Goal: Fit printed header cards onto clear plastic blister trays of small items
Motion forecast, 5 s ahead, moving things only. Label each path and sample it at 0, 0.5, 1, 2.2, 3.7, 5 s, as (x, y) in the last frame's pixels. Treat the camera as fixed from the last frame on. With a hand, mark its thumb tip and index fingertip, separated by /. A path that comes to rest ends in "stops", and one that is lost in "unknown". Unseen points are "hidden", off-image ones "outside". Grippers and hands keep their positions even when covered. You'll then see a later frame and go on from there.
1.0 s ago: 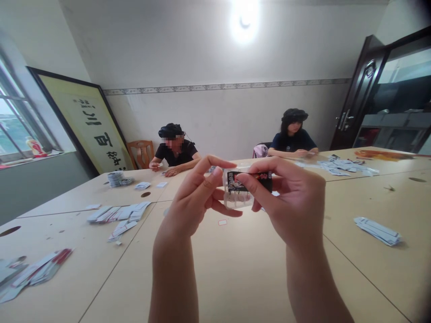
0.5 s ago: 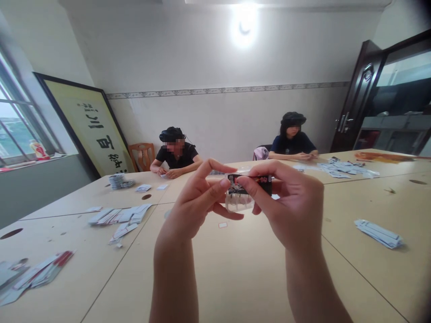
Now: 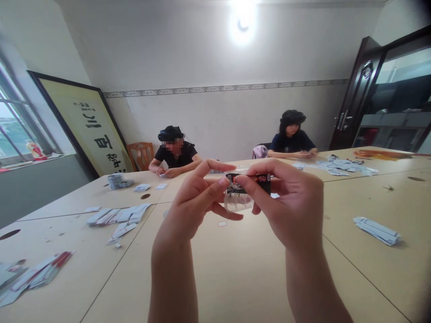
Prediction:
black printed label: (248, 184) (249, 184) (248, 184) (249, 184) (244, 181) (234, 174)
left hand: (232, 178)/(234, 173) (230, 179)/(234, 174) (232, 180)/(236, 173) (230, 174)/(231, 176) (235, 175)/(231, 179) (231, 174)/(221, 174)
right hand: (240, 178)/(243, 184) (242, 178)/(245, 185) (241, 178)/(245, 185) (242, 179)/(246, 186) (236, 176)/(249, 179) (244, 166)/(253, 178)

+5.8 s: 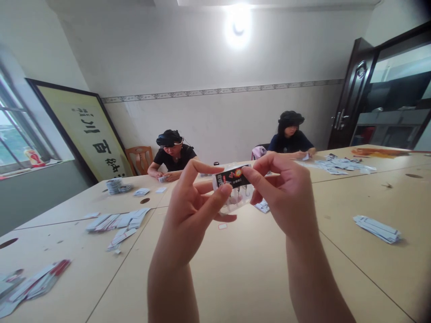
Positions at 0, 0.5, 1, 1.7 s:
clear plastic tray of small items: (234, 192) (232, 195) (233, 192) (226, 184)
black printed label: (234, 178) (231, 181) (232, 178) (225, 174)
left hand: (237, 183)/(219, 178) (231, 184)/(218, 178) (225, 188)/(218, 174) (220, 184)/(217, 169)
right hand: (242, 169)/(254, 180) (243, 167)/(246, 170) (247, 181)/(247, 168) (233, 180)/(234, 165)

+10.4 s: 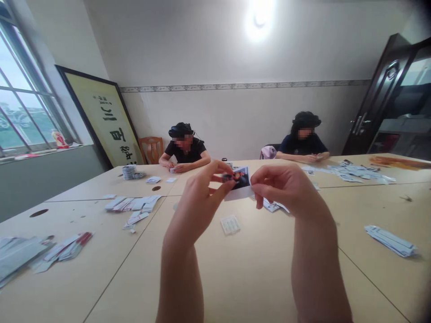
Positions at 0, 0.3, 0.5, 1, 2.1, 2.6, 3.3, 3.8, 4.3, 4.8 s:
black printed label: (236, 179) (242, 173) (242, 176) (245, 179) (245, 181) (240, 185) (242, 184) (243, 181) (240, 178) (232, 172)
white label backing paper: (237, 185) (244, 181) (245, 180) (248, 183) (243, 192) (241, 193) (243, 192) (244, 190) (244, 188) (238, 185)
left hand: (234, 180)/(233, 177) (240, 183)/(244, 180) (244, 184)/(248, 175) (250, 186)/(257, 178) (242, 185)/(252, 183) (240, 185)/(246, 186) (238, 186)/(242, 190) (238, 187)/(244, 188) (236, 186)/(238, 190) (224, 181)/(225, 185)
right hand: (249, 189)/(252, 190) (248, 182)/(251, 185) (246, 182)/(248, 186) (247, 183)/(248, 186) (240, 188)/(244, 190) (242, 187)/(242, 191) (243, 187)/(242, 191) (243, 187)/(243, 191) (245, 186)/(244, 190) (248, 185)/(248, 190)

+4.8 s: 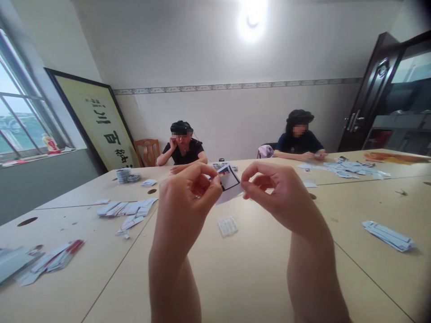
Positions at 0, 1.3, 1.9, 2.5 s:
black printed label: (224, 172) (168, 170) (176, 169) (181, 172)
white label backing paper: (229, 186) (242, 167) (281, 201) (280, 199)
left hand: (215, 182)/(217, 186) (160, 173)/(161, 173) (166, 173)/(167, 171) (174, 173)/(175, 174)
right hand: (241, 185)/(242, 190) (257, 171)/(258, 175) (268, 186)/(271, 187) (262, 177)/(264, 182)

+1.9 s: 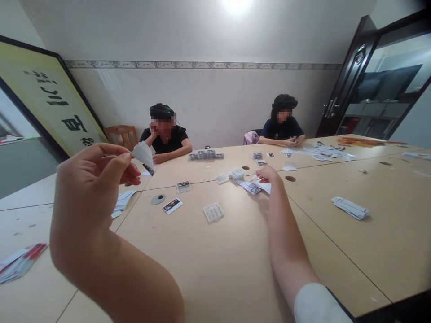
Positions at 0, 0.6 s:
left hand: (130, 162)/(132, 160) (142, 162)/(143, 163)
right hand: (252, 172)/(255, 173) (246, 163)/(248, 169)

